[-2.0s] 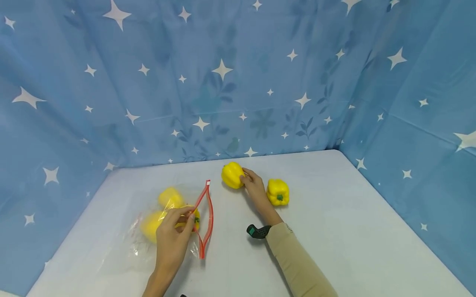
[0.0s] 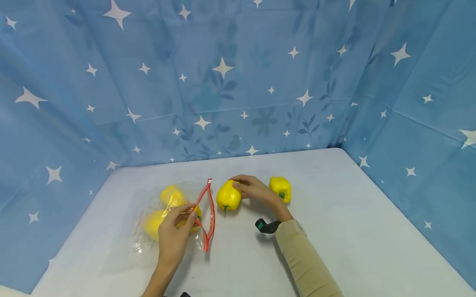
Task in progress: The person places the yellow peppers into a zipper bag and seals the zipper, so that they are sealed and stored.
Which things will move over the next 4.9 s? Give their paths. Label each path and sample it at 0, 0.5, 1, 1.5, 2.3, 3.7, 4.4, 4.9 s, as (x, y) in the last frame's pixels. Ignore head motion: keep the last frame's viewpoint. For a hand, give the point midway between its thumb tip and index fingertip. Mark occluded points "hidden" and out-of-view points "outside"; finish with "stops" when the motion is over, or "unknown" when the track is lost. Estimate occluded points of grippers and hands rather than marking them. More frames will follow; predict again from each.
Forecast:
yellow bell pepper: (228, 196) (219, 200) (211, 209) (210, 208) (208, 211) (187, 203) (178, 201) (178, 201)
right hand: (234, 183) (228, 192) (222, 200) (219, 202) (214, 206) (206, 213) stops

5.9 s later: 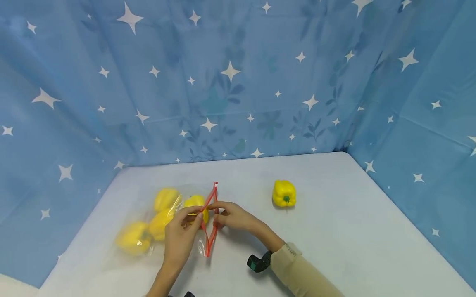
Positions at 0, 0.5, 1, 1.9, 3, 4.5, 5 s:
yellow bell pepper: (284, 194) (284, 194) (284, 194) (284, 194) (284, 194) (275, 192) (263, 197)
left hand: (206, 214) (206, 213) (207, 214) (207, 213) (210, 216) (216, 216) (216, 217)
right hand: (213, 216) (211, 216) (207, 218) (230, 213) (297, 190) (285, 193) (271, 199)

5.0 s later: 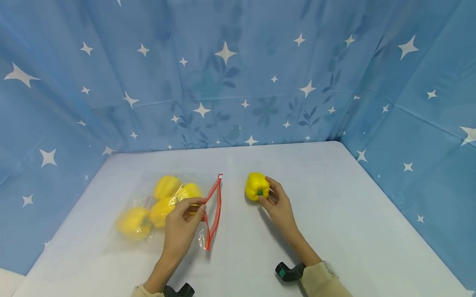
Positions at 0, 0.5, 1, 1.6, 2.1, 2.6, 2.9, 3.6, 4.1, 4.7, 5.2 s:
yellow bell pepper: (257, 186) (244, 194) (232, 199) (219, 209) (214, 209) (204, 205) (201, 203) (197, 204) stops
left hand: (210, 206) (212, 207) (212, 206) (211, 206) (211, 206) (211, 205) (211, 205) (212, 208) (217, 211) (212, 195) (213, 170)
right hand: (265, 188) (253, 195) (240, 200) (226, 207) (219, 205) (216, 201) (217, 206) (213, 211) (219, 207) (229, 191) (224, 178)

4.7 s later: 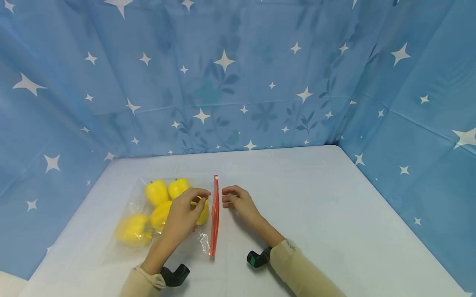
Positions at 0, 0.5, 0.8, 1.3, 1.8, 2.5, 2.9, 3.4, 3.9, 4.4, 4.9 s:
left hand: (211, 198) (212, 174) (214, 169) (215, 173) (212, 175) (212, 175) (213, 174) (215, 174) (213, 175) (210, 173) (217, 184)
right hand: (228, 195) (224, 182) (220, 181) (215, 181) (214, 180) (214, 179) (214, 180) (215, 181) (212, 181) (211, 187) (220, 185)

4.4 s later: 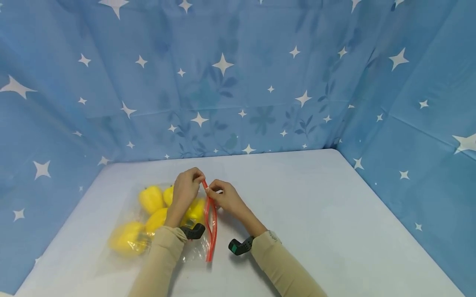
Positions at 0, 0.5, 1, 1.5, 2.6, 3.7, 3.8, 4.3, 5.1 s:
clear zipper bag with red seal: (158, 223) (161, 223) (161, 222) (162, 221) (165, 222) (167, 223) stops
left hand: (207, 178) (215, 190) (216, 193) (216, 186) (221, 178) (219, 177) (219, 177) (217, 178) (221, 179)
right hand: (209, 193) (218, 190) (220, 190) (219, 189) (220, 189) (219, 190) (219, 191) stops

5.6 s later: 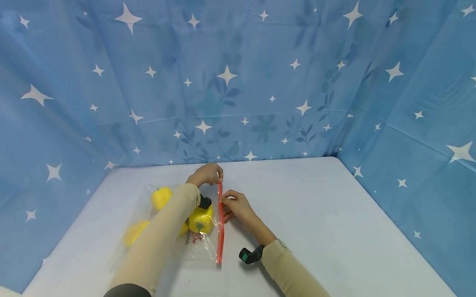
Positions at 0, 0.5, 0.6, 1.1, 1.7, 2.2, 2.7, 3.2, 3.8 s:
clear zipper bag with red seal: (174, 224) (176, 223) (176, 224) (179, 223) (184, 223) (187, 222) (193, 225) stops
left hand: (224, 182) (225, 182) (225, 182) (224, 181) (223, 180) (230, 179) (231, 200) (232, 203) (230, 206)
right hand: (223, 201) (223, 205) (223, 207) (224, 210) (225, 215) (227, 215) (231, 212) stops

